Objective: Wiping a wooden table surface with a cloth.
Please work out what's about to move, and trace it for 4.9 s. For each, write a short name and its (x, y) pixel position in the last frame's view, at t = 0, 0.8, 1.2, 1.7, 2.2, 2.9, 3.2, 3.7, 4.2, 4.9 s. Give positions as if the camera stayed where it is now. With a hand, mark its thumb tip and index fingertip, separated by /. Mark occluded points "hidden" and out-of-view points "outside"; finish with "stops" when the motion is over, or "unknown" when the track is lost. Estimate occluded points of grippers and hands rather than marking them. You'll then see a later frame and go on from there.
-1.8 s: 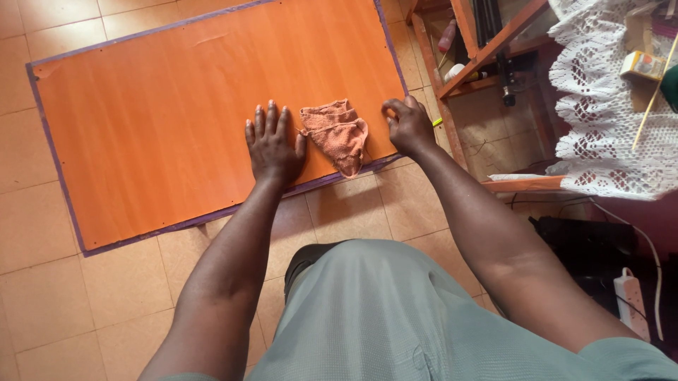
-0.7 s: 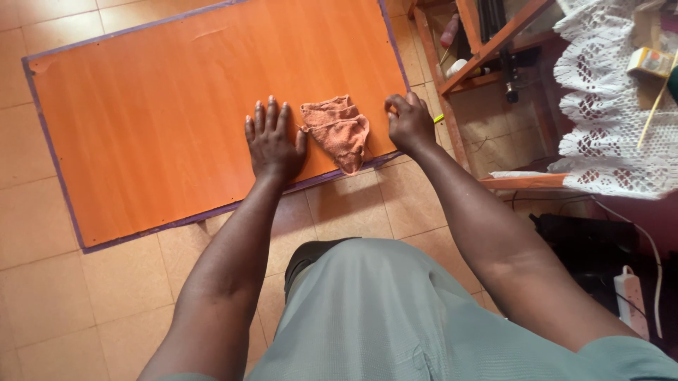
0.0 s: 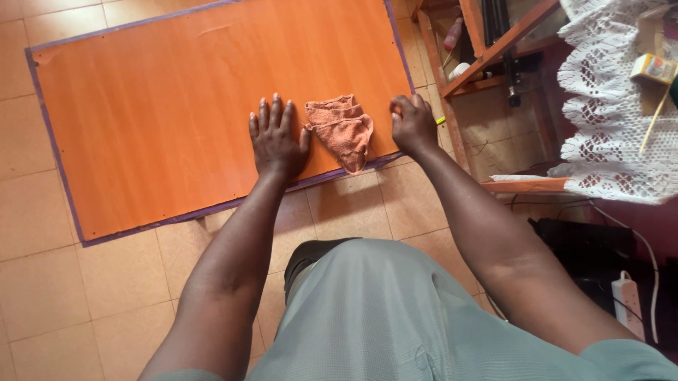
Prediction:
peach-orange cloth: (342, 129) (339, 112) (385, 100) (389, 87) (334, 140) (316, 132) (383, 68) (307, 70) (360, 51) (293, 113)
left hand: (304, 129)/(285, 101) (307, 129)/(285, 102) (304, 128)/(284, 101) (304, 127)/(283, 101) (304, 128)/(282, 103) (295, 127)/(285, 104) (241, 132)/(228, 113) (244, 133)/(230, 116) stops
right hand: (396, 116)/(394, 106) (346, 114)/(342, 111) (388, 117)/(386, 97) (396, 100)/(393, 83) (345, 128)/(337, 119) (315, 132)/(307, 128) (380, 87)/(388, 58) (318, 99)/(301, 77) (364, 62)/(366, 49) (300, 127)/(283, 112)

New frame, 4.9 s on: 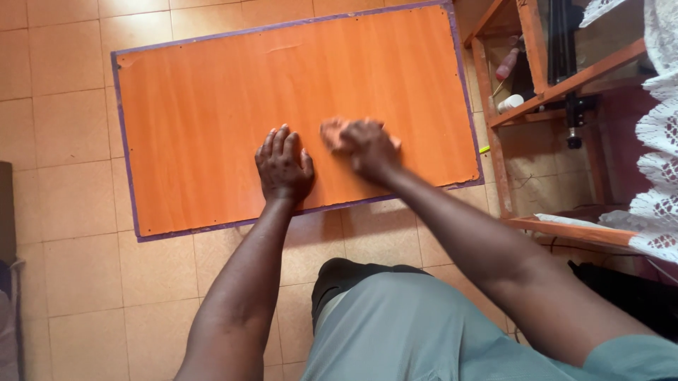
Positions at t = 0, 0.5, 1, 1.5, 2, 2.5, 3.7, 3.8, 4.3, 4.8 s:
peach-orange cloth: (350, 135) (419, 85) (367, 120) (373, 119) (377, 116) (378, 120) (382, 87) (363, 78) (396, 102) (409, 113)
left hand: (304, 152)/(293, 134) (303, 153)/(293, 134) (305, 152)/(295, 134) (313, 150)/(302, 130) (314, 146)/(303, 127) (314, 152)/(304, 135) (379, 112)/(385, 88) (369, 100)/(363, 77) (391, 118)/(388, 104) (406, 146)/(406, 115)
right hand: (354, 149)/(340, 134) (407, 116)/(412, 86) (365, 147)/(355, 128) (371, 145)/(364, 127) (371, 146)/(366, 125) (374, 152)/(369, 128) (439, 106)/(446, 87) stops

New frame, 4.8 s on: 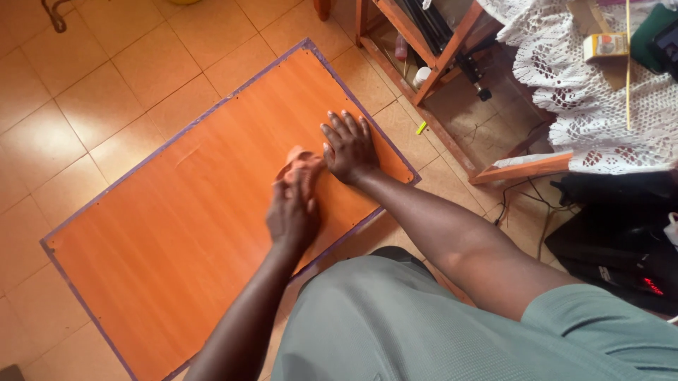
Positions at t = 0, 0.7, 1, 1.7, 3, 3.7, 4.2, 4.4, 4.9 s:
peach-orange cloth: (300, 170) (272, 166) (262, 140) (272, 128) (210, 148) (274, 208) (239, 208) (220, 179) (164, 212)
left hand: (313, 199)/(297, 174) (304, 180)/(267, 162) (291, 160)/(258, 135) (292, 152)/(282, 129) (246, 158)/(211, 142) (246, 217)/(233, 204) (185, 261)/(150, 249) (187, 264)/(151, 252) (197, 261)/(163, 251)
right hand: (327, 145)/(326, 124) (326, 147)/(324, 126) (326, 149)/(324, 128) (326, 149)/(324, 128) (325, 147)/(323, 126) (316, 155)/(313, 134) (241, 242)/(226, 212) (229, 199)/(207, 180) (170, 228)/(153, 213)

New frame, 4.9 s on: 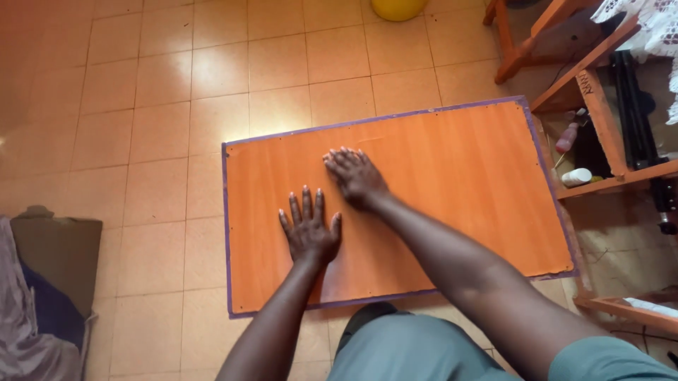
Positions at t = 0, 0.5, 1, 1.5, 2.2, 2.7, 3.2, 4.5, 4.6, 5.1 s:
peach-orange cloth: (342, 162) (396, 143) (458, 150) (464, 161) (394, 195) (453, 184) (407, 237) (391, 250) (400, 238) (333, 268)
left hand: (338, 216)/(316, 191) (336, 213)/(315, 188) (329, 203)/(308, 179) (340, 205)/(319, 181) (346, 206)/(326, 183) (338, 204)/(324, 192) (269, 260)/(233, 271) (292, 275)/(239, 268) stops
right hand: (334, 177)/(328, 157) (382, 157)/(389, 133) (445, 167)/(444, 145) (443, 172)/(455, 149) (381, 215)/(378, 190) (435, 201)/(446, 176) (399, 262)/(393, 236) (383, 275)/(374, 251) (388, 262)/(384, 235) (329, 294)/(320, 265)

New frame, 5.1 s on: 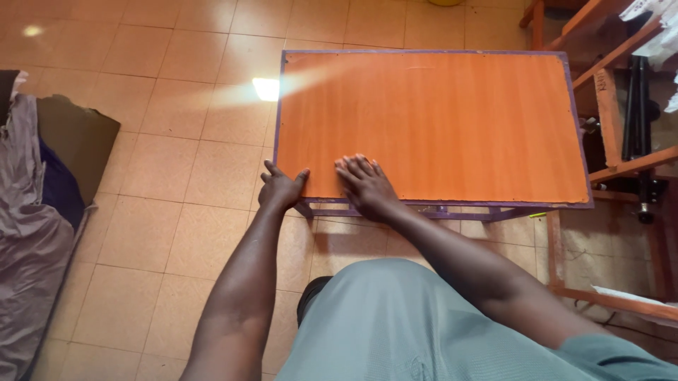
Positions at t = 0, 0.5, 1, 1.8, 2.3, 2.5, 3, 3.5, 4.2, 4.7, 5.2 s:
peach-orange cloth: (352, 168) (400, 130) (351, 185) (324, 161) (327, 181) (340, 166) (296, 170) stops
left hand: (309, 171)/(262, 161) (309, 171)/(263, 160) (310, 172)/(264, 162) (340, 161)/(328, 139) (346, 193)/(333, 166) (357, 175)/(354, 151) (314, 173)/(297, 149) (316, 175)/(290, 147) (315, 175)/(282, 154) stops
right hand: (345, 187)/(341, 162) (386, 142)/(394, 120) (371, 156)/(377, 133) (390, 157)/(394, 140) stops

